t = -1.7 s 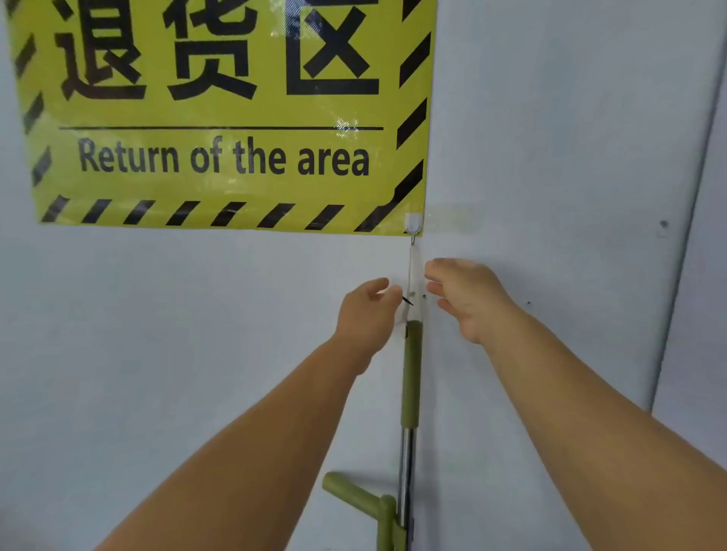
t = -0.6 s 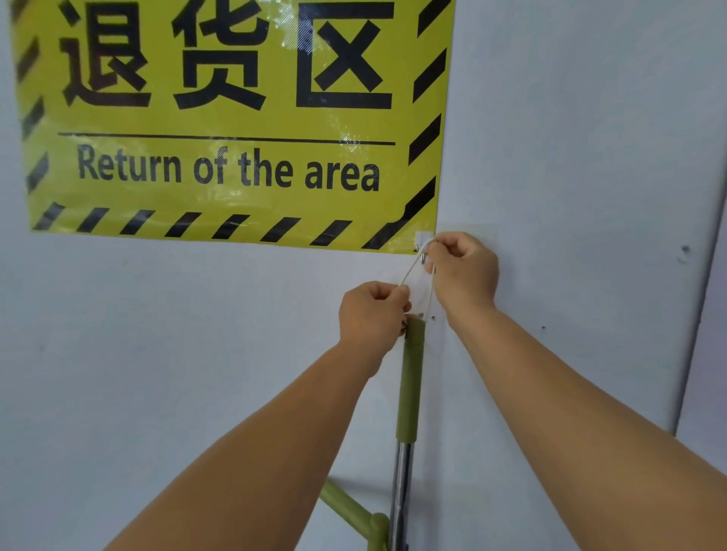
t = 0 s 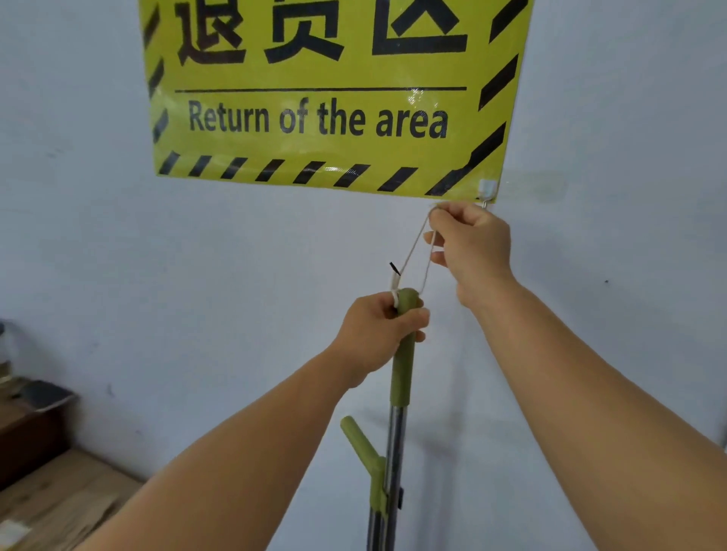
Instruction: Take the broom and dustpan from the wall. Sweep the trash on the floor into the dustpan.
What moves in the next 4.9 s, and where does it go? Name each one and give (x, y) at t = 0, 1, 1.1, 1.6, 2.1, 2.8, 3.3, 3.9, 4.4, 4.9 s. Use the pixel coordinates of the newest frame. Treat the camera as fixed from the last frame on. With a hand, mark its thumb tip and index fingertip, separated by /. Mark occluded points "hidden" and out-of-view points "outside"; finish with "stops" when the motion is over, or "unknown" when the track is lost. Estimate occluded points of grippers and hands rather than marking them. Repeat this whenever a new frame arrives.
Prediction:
green broom with metal pole: (398, 423) outside hidden hidden hidden hidden hidden hidden hidden hidden
green long-handled dustpan: (376, 502) outside hidden hidden hidden hidden hidden hidden hidden hidden
left hand: (425, 312)/(424, 311) outside unknown
right hand: (434, 211)/(431, 209) outside unknown

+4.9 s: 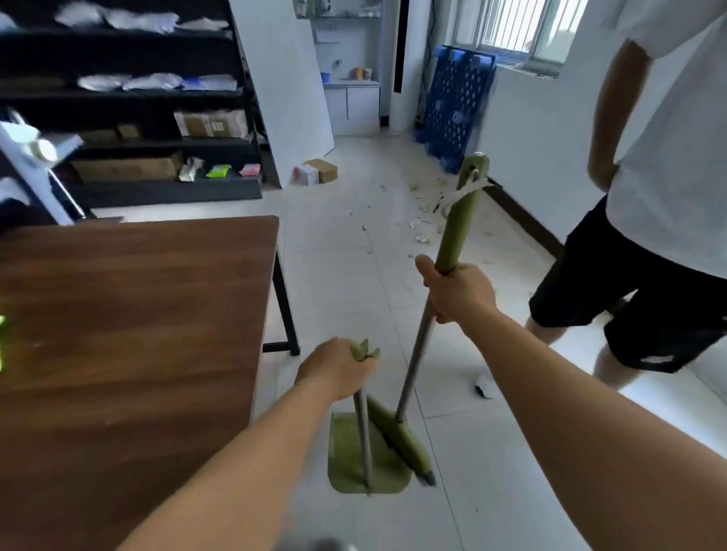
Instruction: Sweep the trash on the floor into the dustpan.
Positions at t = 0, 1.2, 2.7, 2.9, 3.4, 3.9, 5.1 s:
green broom with metal pole: (426, 324) (415, 151) (546, 168) (557, 178) (546, 203) (486, 176) (524, 191)
green long-handled dustpan: (365, 449) (388, 189) (501, 151) (513, 153) (515, 153) (472, 139) (481, 146)
pile of tape, paper and cardboard scraps: (423, 222) (423, 222) (423, 222) (423, 222) (423, 222) (472, 192) (482, 166)
left hand: (378, 354)/(358, 373) (394, 161)/(387, 164) (521, 142)/(513, 141) (530, 145)/(523, 146) (531, 147)/(525, 148) (491, 131)/(483, 130) (503, 141)/(497, 138)
right hand: (420, 253)/(426, 284) (413, 124)/(410, 138) (531, 176)/(531, 172) (547, 186)/(546, 180) (533, 212)/(529, 209) (478, 183)/(474, 179) (513, 199)/(509, 195)

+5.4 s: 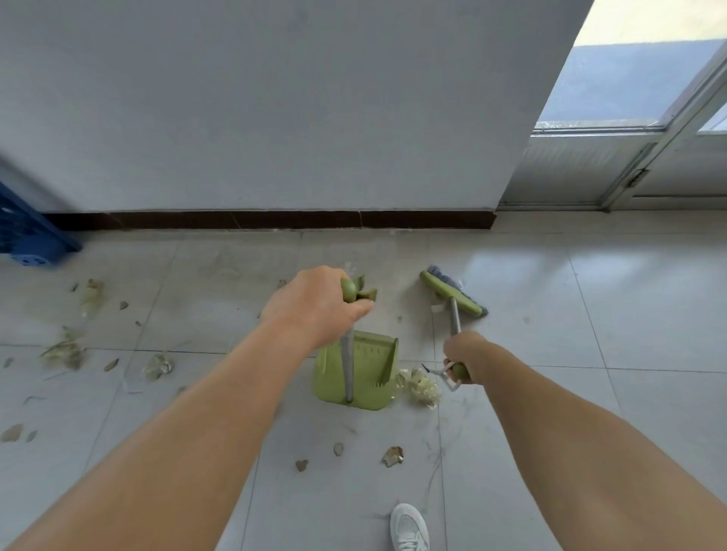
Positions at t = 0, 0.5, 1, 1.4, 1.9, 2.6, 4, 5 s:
green broom with metal pole: (456, 318) (295, 429) (380, 504) (392, 513) (240, 515) outside outside outside
green long-handled dustpan: (354, 369) outside outside outside outside outside outside outside
pile of tape, paper and cardboard scraps: (419, 386) (273, 446) (319, 524) (311, 504) (183, 522) (250, 391) stops
left hand: (370, 297)/(345, 309) (204, 445)/(169, 466) outside (217, 541)/outside outside outside outside outside
right hand: (449, 357)/(449, 355) (329, 457)/(319, 468) (391, 537)/outside outside (252, 550)/(240, 549) outside outside outside

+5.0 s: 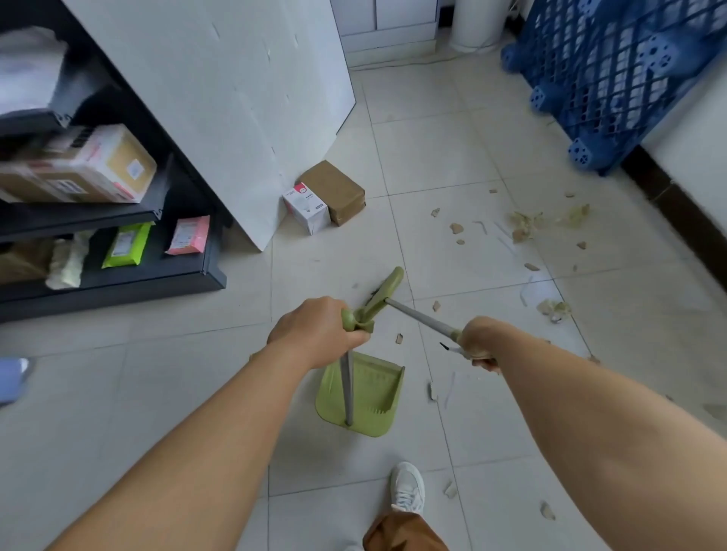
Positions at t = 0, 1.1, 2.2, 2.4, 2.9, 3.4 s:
green broom with metal pole: (420, 318) (533, 529) outside outside outside (677, 549)
green long-handled dustpan: (358, 392) outside outside outside outside outside
pile of tape, paper and cardboard scraps: (554, 312) (554, 312) (554, 312) (554, 312) outside (593, 439)
left hand: (366, 331)/(343, 337) outside outside outside outside outside
right hand: (469, 347)/(474, 354) outside outside outside outside outside

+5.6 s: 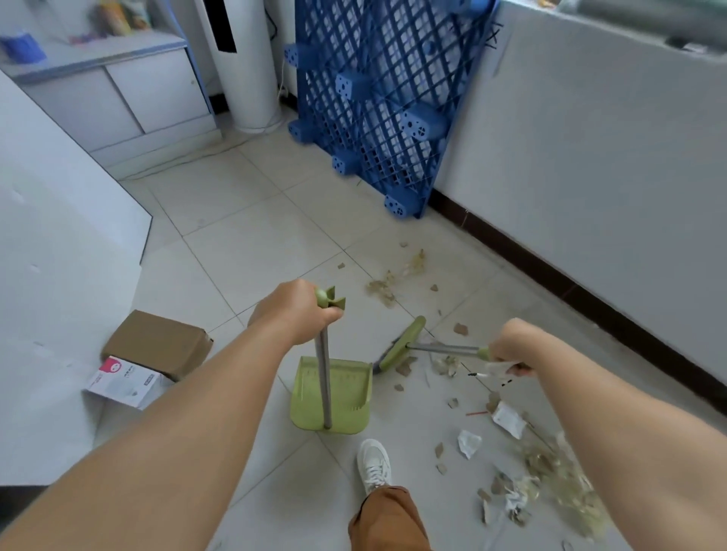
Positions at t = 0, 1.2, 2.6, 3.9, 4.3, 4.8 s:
green broom with metal pole: (441, 349) (412, 250) (424, 203) (589, 416) (540, 364) (543, 457)
green long-handled dustpan: (331, 393) (361, 249) (406, 219) (463, 395) (491, 452) (497, 546)
left hand: (339, 308)/(317, 315) (367, 209)/(351, 211) (413, 193)/(400, 195) (500, 312)/(471, 312) (504, 358)/(475, 362) (505, 428)/(474, 434)
right hand: (497, 359)/(498, 354) (441, 271)/(437, 274) (443, 220)/(445, 228) (637, 455)/(632, 466) (584, 399)/(591, 408) (609, 493)/(625, 510)

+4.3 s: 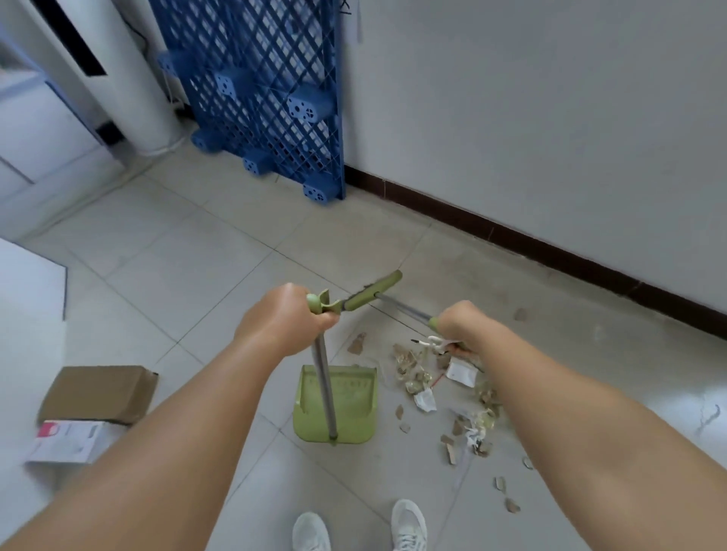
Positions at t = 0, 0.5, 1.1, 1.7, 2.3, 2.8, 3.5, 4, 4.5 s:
green broom with metal pole: (403, 308) (420, 391) (566, 529) (568, 362) (568, 304) (525, 378) (544, 378) (561, 357) (513, 357)
green long-handled dustpan: (335, 402) (347, 484) outside (471, 460) (487, 302) (425, 317) (408, 330) (427, 296) (404, 296)
pile of tape, paper and cardboard scraps: (449, 392) (449, 392) (520, 465) (497, 413) (497, 413) (492, 421) (484, 435) (484, 435) (477, 402)
left hand: (336, 312)/(311, 324) (340, 376)/(314, 390) (414, 523)/(375, 533) (486, 355)/(454, 358) (496, 255)/(473, 258) (463, 262)/(437, 257) (454, 273)/(429, 266) (466, 256)/(443, 246) (459, 255)/(437, 246)
right hand: (447, 328)/(450, 334) (480, 405)/(490, 416) outside (630, 418)/(629, 425) (591, 337)/(590, 342) (533, 425)/(539, 425) (545, 431)/(532, 441) (542, 387)/(528, 391) (496, 387)/(481, 377)

